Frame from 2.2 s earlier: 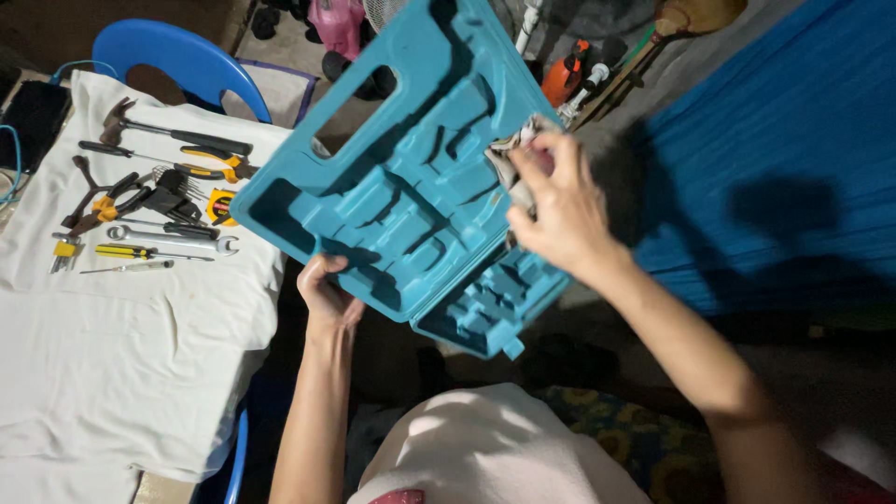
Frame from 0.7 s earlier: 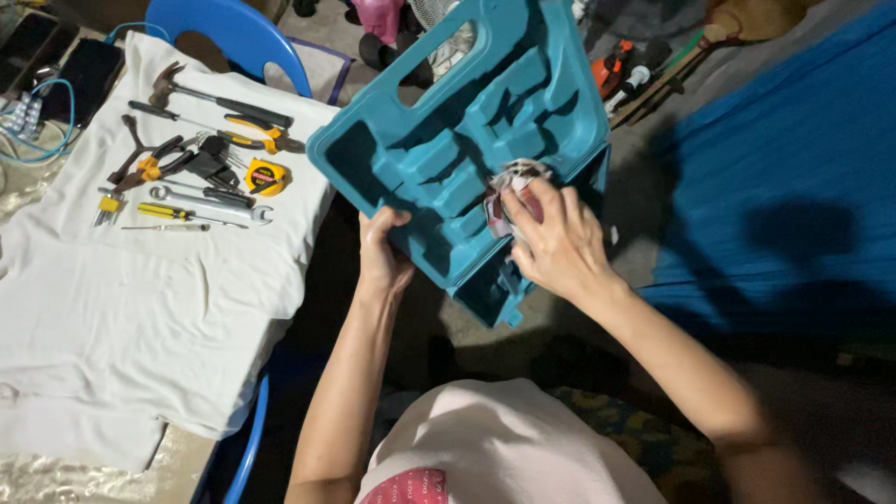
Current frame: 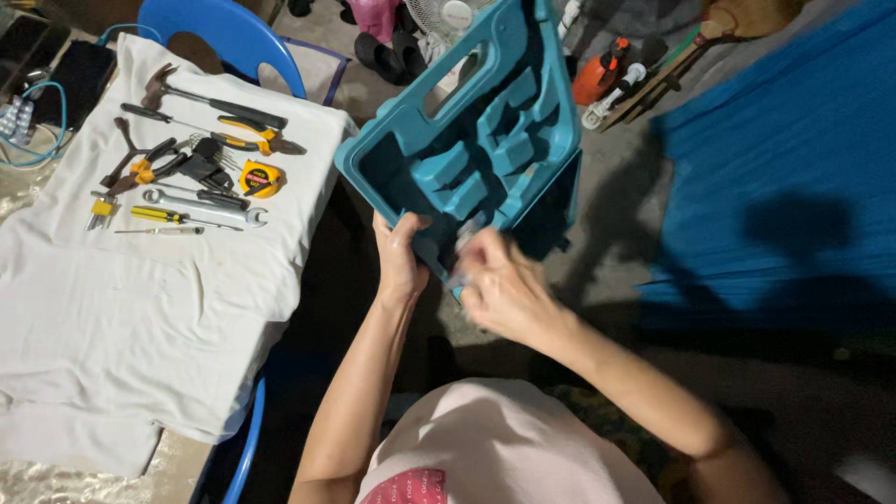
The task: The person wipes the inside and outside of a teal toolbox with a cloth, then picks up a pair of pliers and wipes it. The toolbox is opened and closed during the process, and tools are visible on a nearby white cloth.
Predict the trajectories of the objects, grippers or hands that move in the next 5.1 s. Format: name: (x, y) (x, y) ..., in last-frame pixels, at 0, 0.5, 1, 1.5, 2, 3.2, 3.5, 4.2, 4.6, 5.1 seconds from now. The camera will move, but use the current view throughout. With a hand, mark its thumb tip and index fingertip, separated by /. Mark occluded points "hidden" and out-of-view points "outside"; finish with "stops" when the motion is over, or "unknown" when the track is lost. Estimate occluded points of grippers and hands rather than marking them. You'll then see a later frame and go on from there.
teal plastic toolbox: (476, 154) (474, 160) (477, 184) (482, 179) (468, 176) (465, 177) (469, 179) (468, 184) (482, 197) (492, 206)
crumpled patterned rag: (470, 246) (434, 240) (552, 235) (576, 211) (507, 228) (583, 180) (520, 198) (581, 174) (577, 109) (584, 85)
left hand: (423, 219)/(414, 194) (372, 197)/(388, 179) (393, 201)/(403, 184) (395, 202)/(407, 184) (380, 192)/(392, 174) (368, 187)/(385, 168) (393, 193)/(394, 168) (370, 199)/(382, 180) (384, 202)/(397, 190) (397, 201)/(408, 191)
right hand: (470, 287)/(468, 263) (444, 282)/(435, 246) (561, 229)/(551, 220) (586, 192)/(572, 184) (511, 242)/(505, 217) (588, 183)/(581, 159) (521, 221)/(526, 196) (595, 171)/(580, 145) (568, 152)/(573, 111) (587, 105)/(584, 79)

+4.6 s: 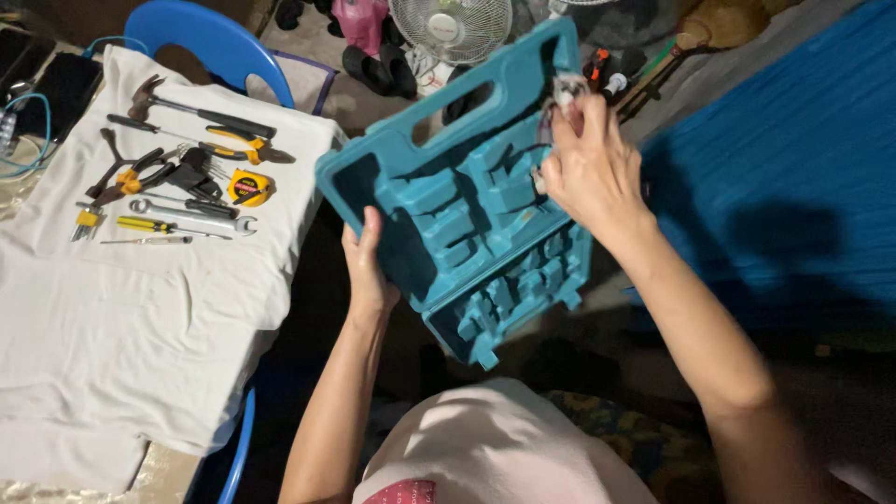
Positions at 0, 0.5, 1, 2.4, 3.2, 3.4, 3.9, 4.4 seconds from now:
teal plastic toolbox: (469, 203) (479, 211) (470, 203) (447, 190) (454, 210) (459, 203) (454, 214) (462, 211)
crumpled patterned rag: (560, 115) (566, 92) (567, 121) (426, 273) (468, 167) (515, 134) (514, 142) (558, 143)
left hand: (371, 210)/(383, 197) (383, 208)/(395, 199) (389, 205)/(399, 196) (338, 200)/(365, 175) (354, 204)/(377, 182) (357, 204)/(380, 181) (349, 212)/(375, 188) (357, 209)/(381, 185)
right hand: (552, 157)/(556, 117) (570, 111)/(566, 86) (586, 126)/(575, 112) (452, 319)/(426, 272) (503, 185)/(482, 148) (537, 148)/(528, 115) (530, 165)/(527, 118) (572, 165)/(566, 140)

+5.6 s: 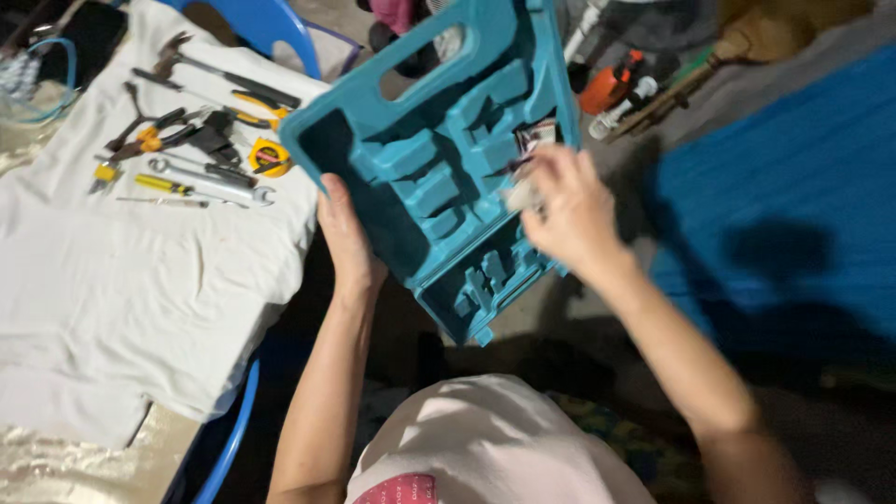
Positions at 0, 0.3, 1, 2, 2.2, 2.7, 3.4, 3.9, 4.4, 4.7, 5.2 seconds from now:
teal plastic toolbox: (445, 175) (378, 177) (136, 323) (80, 331) (98, 334) (113, 333) stops
crumpled patterned rag: (531, 168) (460, 245) (284, 214) (130, 283) (135, 238) (221, 213) (228, 200) (235, 251) (230, 253) (249, 213) (224, 223)
left hand: (328, 177)/(348, 151) (250, 209)/(284, 190) outside/(18, 428) (133, 337)/(71, 322) (142, 347)/(85, 331) (144, 348)/(97, 331) (149, 349)/(99, 332) stops
right hand: (534, 208)/(529, 175) (467, 256)/(454, 237) (269, 207)/(266, 204) (157, 292)/(122, 272) (158, 246)/(119, 236) (193, 231)/(203, 204) (234, 212)/(224, 203) (254, 255)/(232, 255) (245, 252)/(232, 245) (262, 224)/(257, 215) (249, 247)/(227, 224)

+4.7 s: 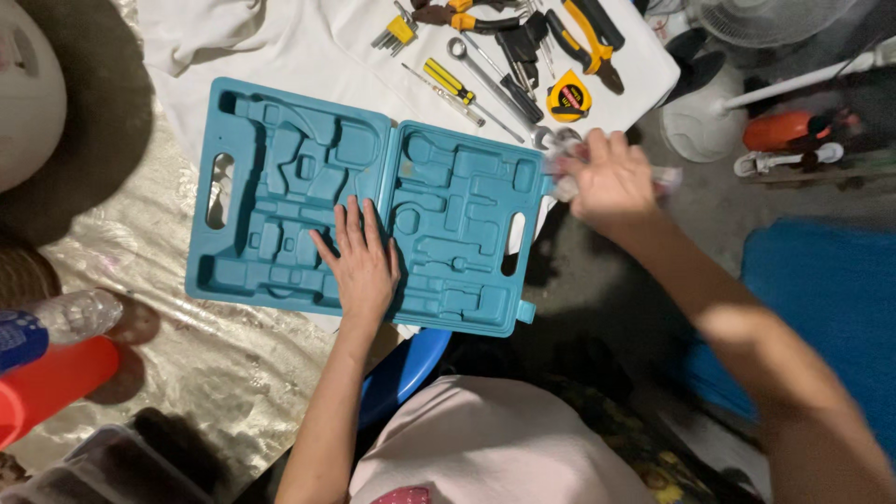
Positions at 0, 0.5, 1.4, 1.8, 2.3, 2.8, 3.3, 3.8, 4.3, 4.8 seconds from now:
crumpled patterned rag: (567, 165) (534, 158) (502, 179) (427, 150) (432, 168) (417, 178) (409, 176) (413, 183) (424, 150) (403, 185)
right hand: (578, 187)/(571, 171) (546, 200)/(532, 160) (521, 195)/(515, 175) (456, 184)/(423, 141) (459, 204)/(423, 161) (449, 207)/(410, 165) (441, 210)/(405, 167) (435, 212)/(402, 167) (455, 180)/(422, 146) (427, 220)/(403, 185)

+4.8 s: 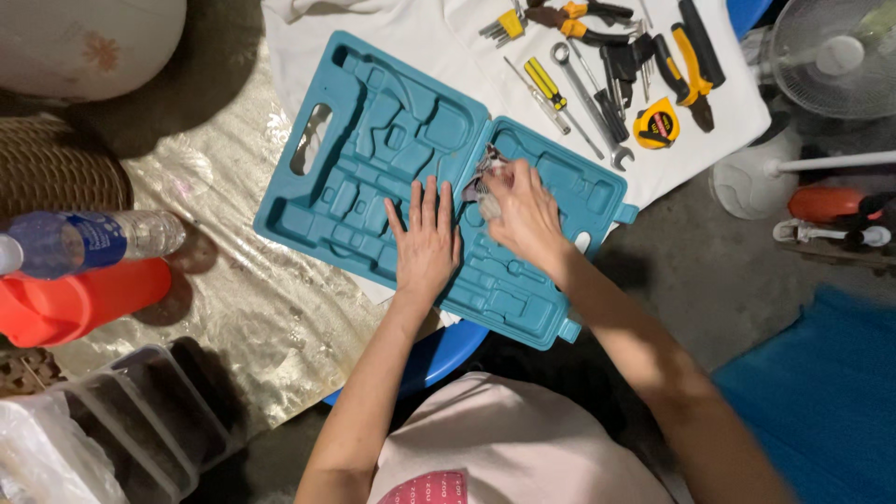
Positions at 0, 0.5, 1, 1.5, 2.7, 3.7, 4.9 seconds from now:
crumpled patterned rag: (487, 182) (502, 195) (582, 227) (554, 218) (500, 227) (476, 203) (446, 284)
left hand: (457, 230)/(444, 185) (455, 231)/(442, 187) (449, 231)/(434, 186) (449, 229)/(434, 184) (441, 228)/(425, 183) (429, 229)/(425, 184) (429, 232)/(432, 197)
right hand: (502, 221)/(488, 182) (511, 236)/(503, 191) (596, 249)/(582, 214) (569, 255)/(550, 208) (514, 244)/(500, 217) (491, 243)/(487, 209) (461, 302)/(439, 282)

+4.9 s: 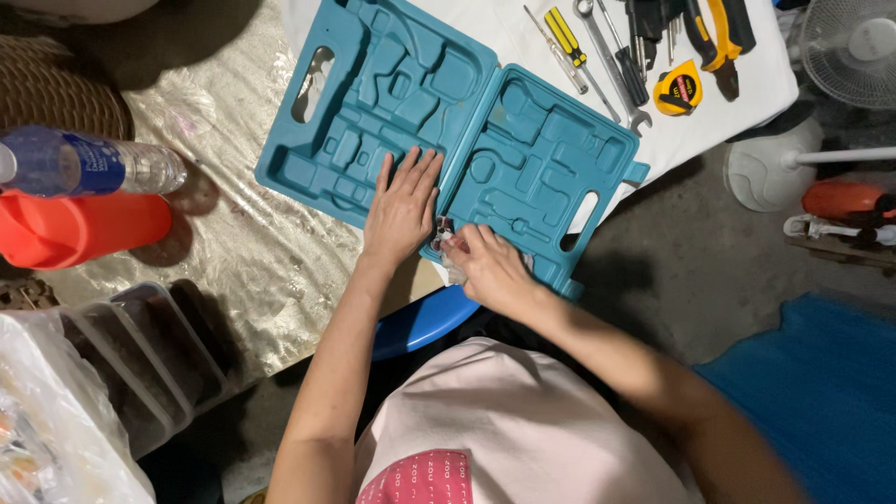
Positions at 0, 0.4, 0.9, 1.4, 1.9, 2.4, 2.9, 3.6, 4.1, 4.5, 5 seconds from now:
crumpled patterned rag: (448, 246) (471, 258) (578, 247) (524, 281) (600, 201) (552, 254) (486, 217) (477, 198) (541, 147) (528, 201) (629, 208)
left hand: (434, 191)/(438, 154) (429, 190)/(434, 154) (435, 187)/(437, 154) (454, 192)/(433, 153) stops
right hand: (462, 265)/(441, 244) (488, 278)/(470, 258) (586, 266)/(584, 258) (538, 312)/(518, 284) (588, 241)/(593, 210) (562, 279)/(557, 257) (484, 218)/(483, 200) (483, 220)/(481, 203) (527, 181)/(546, 146) (539, 237)/(534, 198) (639, 193)/(639, 174)

